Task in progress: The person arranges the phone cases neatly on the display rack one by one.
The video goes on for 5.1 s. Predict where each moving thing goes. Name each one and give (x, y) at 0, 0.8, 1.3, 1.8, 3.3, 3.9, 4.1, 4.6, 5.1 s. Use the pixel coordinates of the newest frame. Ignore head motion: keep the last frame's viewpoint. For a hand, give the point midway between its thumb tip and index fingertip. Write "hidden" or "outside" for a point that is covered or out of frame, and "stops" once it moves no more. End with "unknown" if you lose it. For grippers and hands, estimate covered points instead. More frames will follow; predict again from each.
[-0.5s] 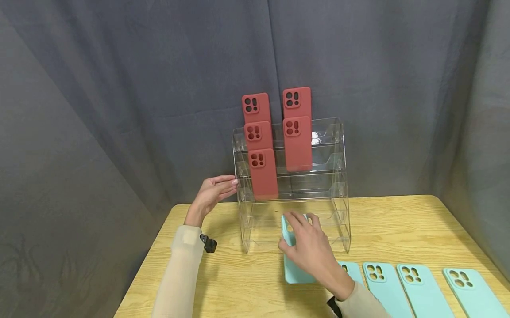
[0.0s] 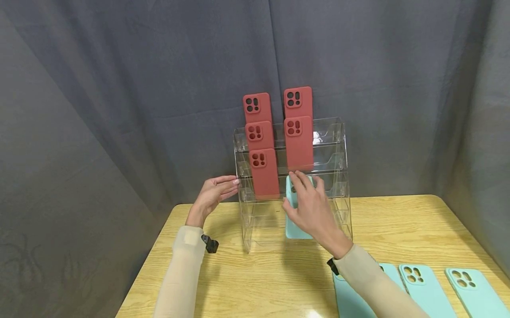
mint green phone case: (300, 207) (305, 170) (303, 163) (303, 170) stops
right hand: (286, 184) (291, 153) (288, 147) (288, 155) (323, 248) (327, 268) (326, 270) (325, 266) (324, 266)

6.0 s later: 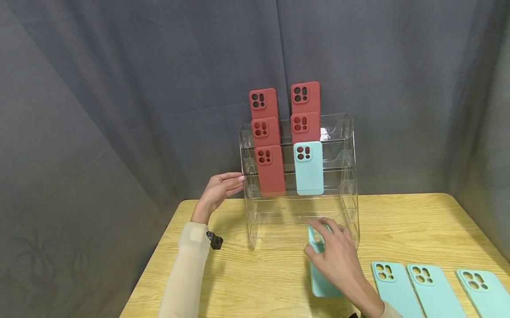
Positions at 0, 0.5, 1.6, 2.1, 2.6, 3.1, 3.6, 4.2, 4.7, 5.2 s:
mint green phone case: (326, 261) (307, 234) (276, 191) (272, 196) stops
right hand: (306, 228) (292, 207) (262, 175) (258, 181) (261, 180) (299, 183) (334, 212) (358, 243) (370, 265) (367, 265)

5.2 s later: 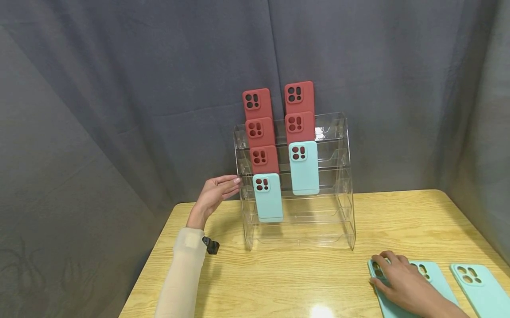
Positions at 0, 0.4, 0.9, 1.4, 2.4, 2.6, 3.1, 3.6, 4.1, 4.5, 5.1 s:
mint green phone case: (393, 289) (392, 288) (389, 288) (384, 288) (344, 224) (335, 210) (317, 188) (306, 192) stops
right hand: (363, 263) (359, 266) (356, 265) (354, 260) (324, 195) (320, 185) (303, 168) (292, 175) (291, 178) (295, 179) (333, 201)

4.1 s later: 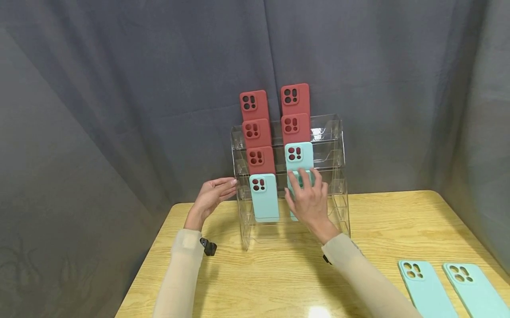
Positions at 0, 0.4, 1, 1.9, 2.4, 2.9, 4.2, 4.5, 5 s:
mint green phone case: (427, 290) (427, 290) (427, 290) (427, 290) (425, 289) (423, 288) (330, 239) (303, 227) (276, 217)
right hand: (287, 178) (291, 180) (328, 201) (384, 255) (391, 263) (390, 261) (311, 209) (289, 201) (263, 196)

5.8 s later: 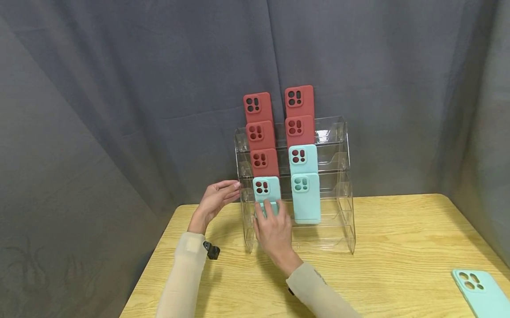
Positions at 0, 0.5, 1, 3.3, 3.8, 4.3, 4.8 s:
mint green phone case: (484, 295) (484, 295) (484, 295) hidden (450, 290) (425, 285) (387, 268)
right hand: (256, 206) (263, 209) (313, 213) unknown

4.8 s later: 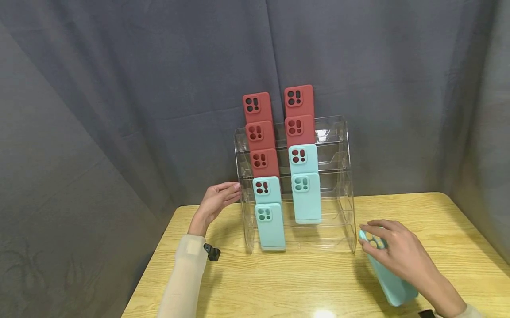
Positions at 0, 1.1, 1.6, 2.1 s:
mint green phone case: (388, 268) (314, 218) (311, 223) (311, 224)
right hand: (355, 231) (302, 196) (297, 201) (297, 201)

